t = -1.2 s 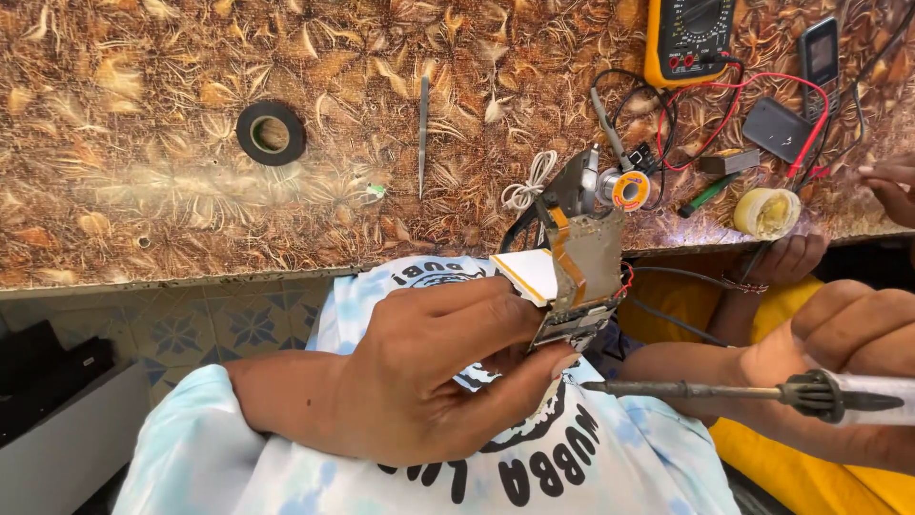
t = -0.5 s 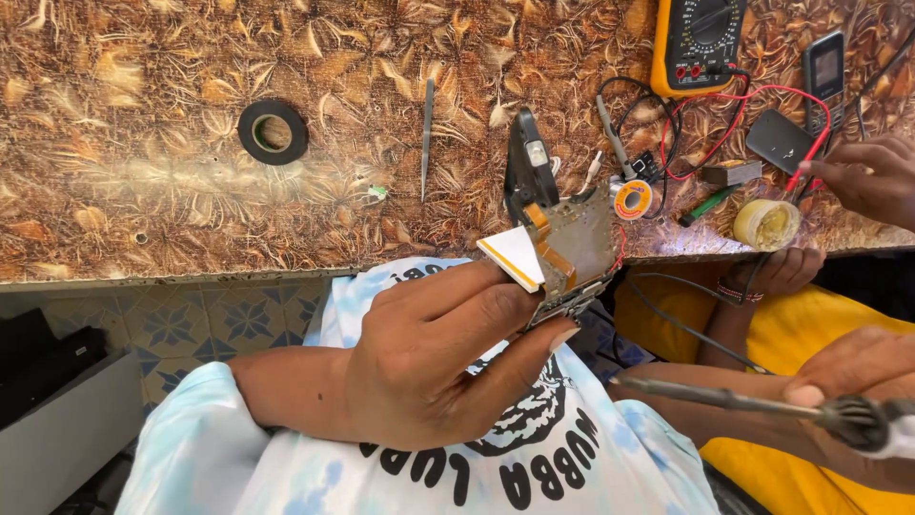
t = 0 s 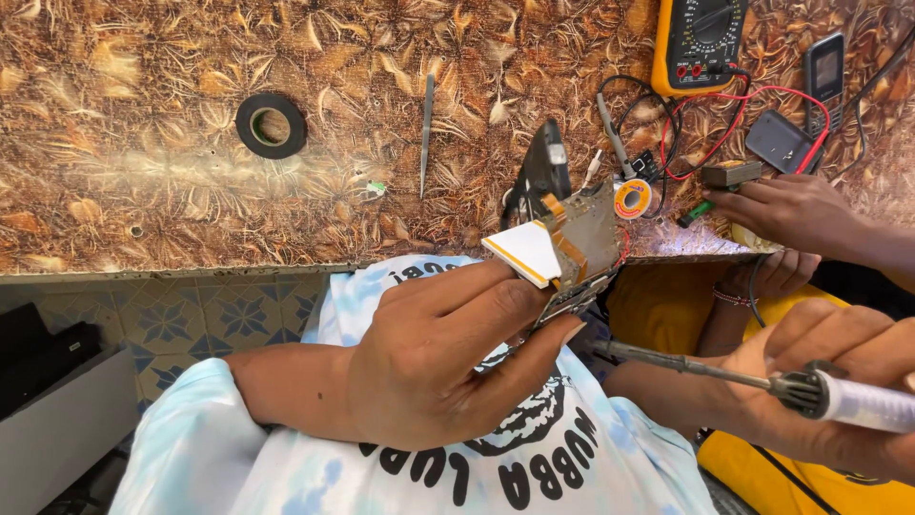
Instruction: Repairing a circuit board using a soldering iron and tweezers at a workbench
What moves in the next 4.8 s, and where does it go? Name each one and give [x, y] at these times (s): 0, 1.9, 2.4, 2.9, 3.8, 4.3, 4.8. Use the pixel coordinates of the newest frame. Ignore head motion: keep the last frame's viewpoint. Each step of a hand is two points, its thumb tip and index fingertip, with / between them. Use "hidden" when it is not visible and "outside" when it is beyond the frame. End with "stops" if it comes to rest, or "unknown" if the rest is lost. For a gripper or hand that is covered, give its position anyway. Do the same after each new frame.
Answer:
left hand: [567, 327]/[535, 321] [569, 328]/[571, 306] [572, 323]/[575, 302] [578, 321]/[584, 291] [573, 321]/[583, 288] [572, 320]/[583, 287] [572, 323]/[578, 296]

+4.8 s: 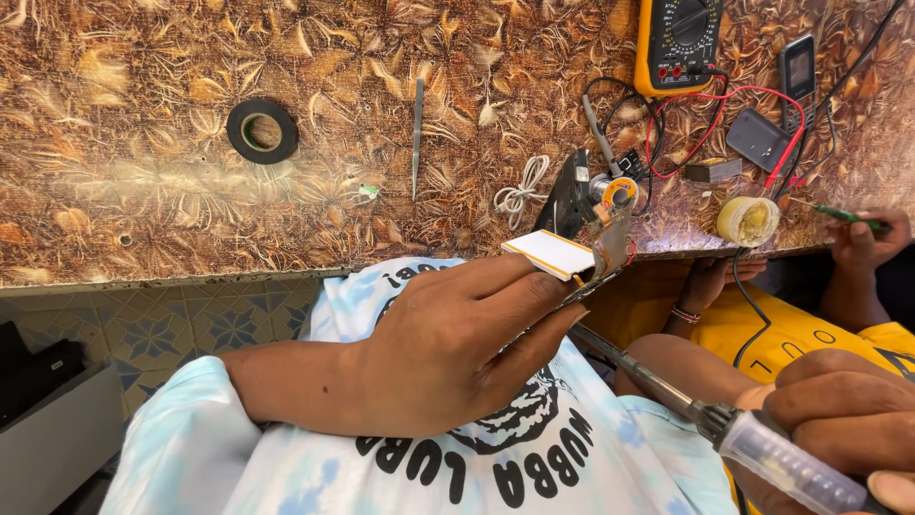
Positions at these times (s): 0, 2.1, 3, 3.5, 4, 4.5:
left hand: [571, 316]/[575, 290] [572, 350]/[507, 370] [574, 356]/[525, 368] [577, 353]/[521, 371] [584, 357]/[528, 369] [585, 360]/[533, 373]
right hand: [793, 468]/[800, 474] outside/[891, 419] outside/[885, 431] [914, 486]/[891, 434] outside [895, 463]/[892, 427]

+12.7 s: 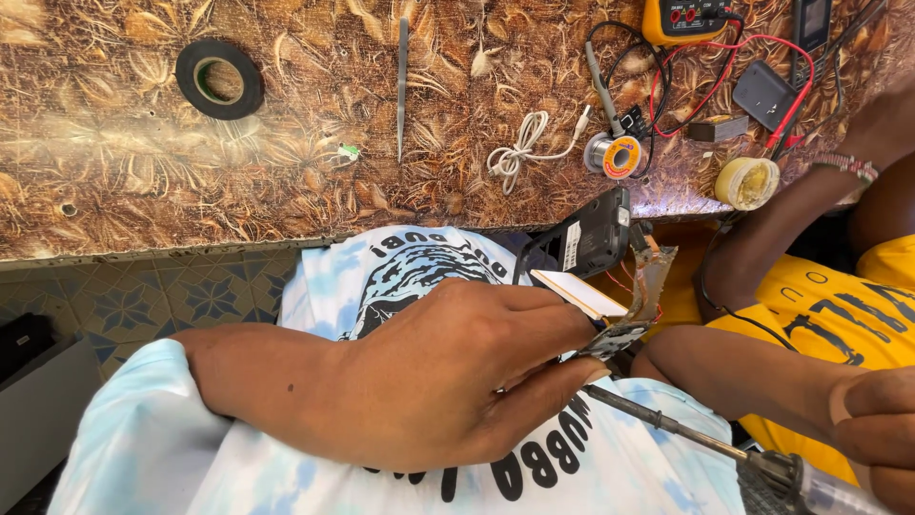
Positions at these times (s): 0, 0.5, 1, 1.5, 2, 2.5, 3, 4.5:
left hand: [591, 374]/[542, 377] [591, 367]/[547, 372] [598, 378]/[571, 375] [597, 370]/[534, 376] [595, 371]/[534, 380] [595, 370]/[539, 376] [588, 370]/[533, 380] [587, 372]/[531, 384]

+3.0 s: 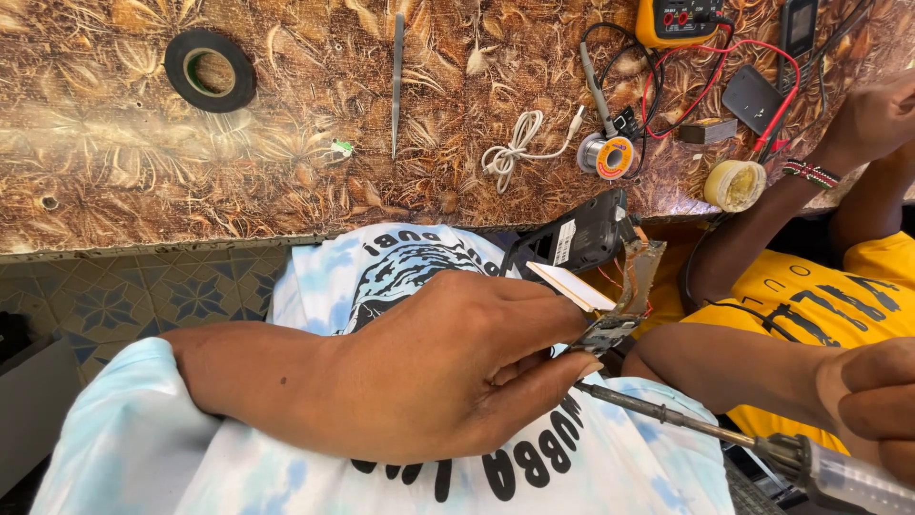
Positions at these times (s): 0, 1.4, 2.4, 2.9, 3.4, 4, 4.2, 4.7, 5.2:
left hand: [591, 364]/[534, 375] [589, 366]/[532, 378] [594, 350]/[526, 362] [599, 339]/[536, 346] [594, 348]/[536, 349] [587, 346]/[532, 346] [586, 347]/[534, 344] [590, 351]/[535, 349] [593, 353]/[539, 352]
right hand: outside outside [894, 431]/[850, 409] [855, 376]/[836, 424] [829, 476]/[853, 450] [903, 492]/[804, 443] [907, 486]/[803, 440] [910, 489]/[807, 442] outside/[826, 448]

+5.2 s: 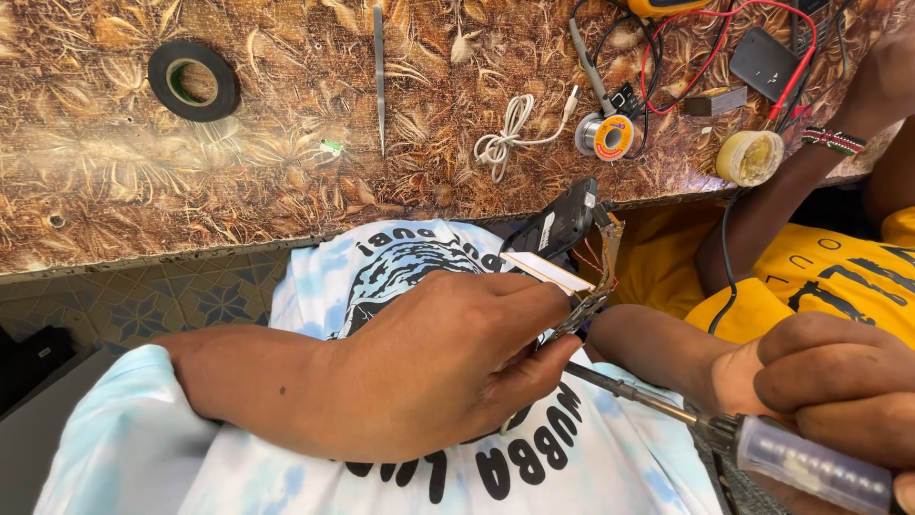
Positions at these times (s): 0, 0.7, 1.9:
right hand: outside/[833, 439] outside/[824, 443] outside/[862, 481]

